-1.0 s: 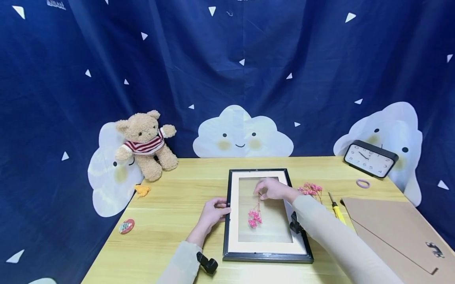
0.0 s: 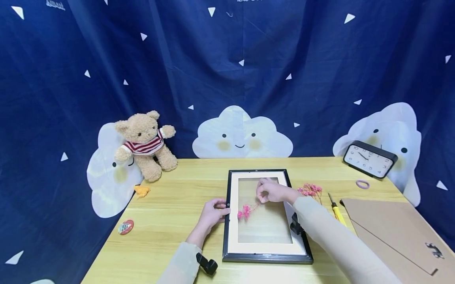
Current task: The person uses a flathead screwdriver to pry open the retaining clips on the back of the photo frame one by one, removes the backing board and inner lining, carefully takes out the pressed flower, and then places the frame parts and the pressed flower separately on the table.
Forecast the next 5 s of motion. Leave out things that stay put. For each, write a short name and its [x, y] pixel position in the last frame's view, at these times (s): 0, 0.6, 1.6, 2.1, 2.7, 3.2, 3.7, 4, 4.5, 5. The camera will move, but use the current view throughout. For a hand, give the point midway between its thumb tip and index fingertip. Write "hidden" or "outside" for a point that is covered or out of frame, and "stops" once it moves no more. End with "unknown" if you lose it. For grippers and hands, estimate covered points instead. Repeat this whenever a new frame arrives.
pink pressed flower sprig: [247, 211] [254, 199] [288, 184] [318, 180] [319, 189] stops
right hand: [262, 203] [270, 195] [308, 193] [332, 195] [328, 198] [326, 200] [322, 201] [308, 198] [281, 203] [256, 201]

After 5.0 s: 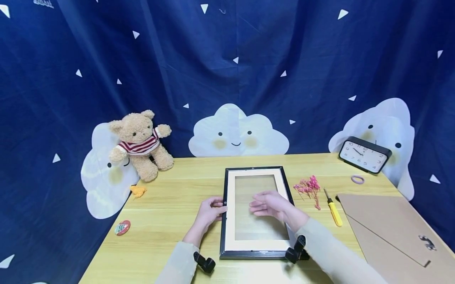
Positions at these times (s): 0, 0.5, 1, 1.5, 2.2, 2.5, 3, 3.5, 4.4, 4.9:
right hand: [252, 199] [239, 197] [237, 196] [236, 199] [232, 202] [232, 204] [232, 206] [231, 209] [232, 208] [232, 205]

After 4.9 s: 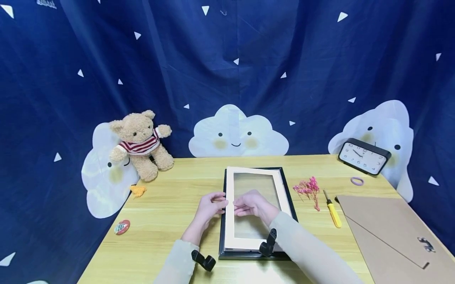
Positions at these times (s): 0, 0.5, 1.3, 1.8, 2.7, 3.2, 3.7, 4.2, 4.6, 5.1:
cream paper mat: [258, 207] [256, 206] [220, 204] [190, 206] [186, 209] stops
left hand: [225, 199] [225, 200] [188, 201] [158, 205] [152, 203] [191, 206] [217, 216] [223, 220] stops
right hand: [232, 205] [237, 203] [283, 202] [293, 216] [302, 220] [300, 220] [299, 221] [294, 221] [293, 220] [294, 214]

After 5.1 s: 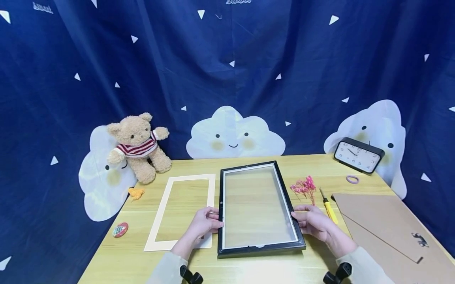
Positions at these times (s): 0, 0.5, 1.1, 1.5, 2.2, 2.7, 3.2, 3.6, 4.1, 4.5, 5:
left hand: [221, 220] [218, 220] [219, 221] [219, 221] [220, 221] [221, 221] [221, 221] [221, 221] [222, 220] [222, 219] [223, 203]
right hand: [291, 212] [289, 214] [288, 218] [289, 219] [286, 220] [290, 220] [288, 217] [287, 214] [287, 215] [294, 212] [300, 208]

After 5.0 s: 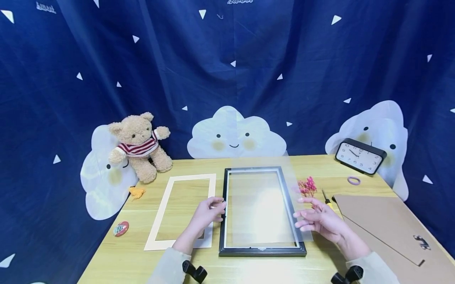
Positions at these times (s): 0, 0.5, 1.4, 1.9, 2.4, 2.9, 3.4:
clear plastic pane: [263, 200] [259, 202] [205, 210] [176, 222] [168, 233] [165, 238] [166, 238]
left hand: [223, 203] [225, 197] [170, 214] [137, 230] [131, 239] [131, 245] [128, 246]
right hand: [300, 209] [295, 212] [297, 214] [301, 223] [298, 227] stops

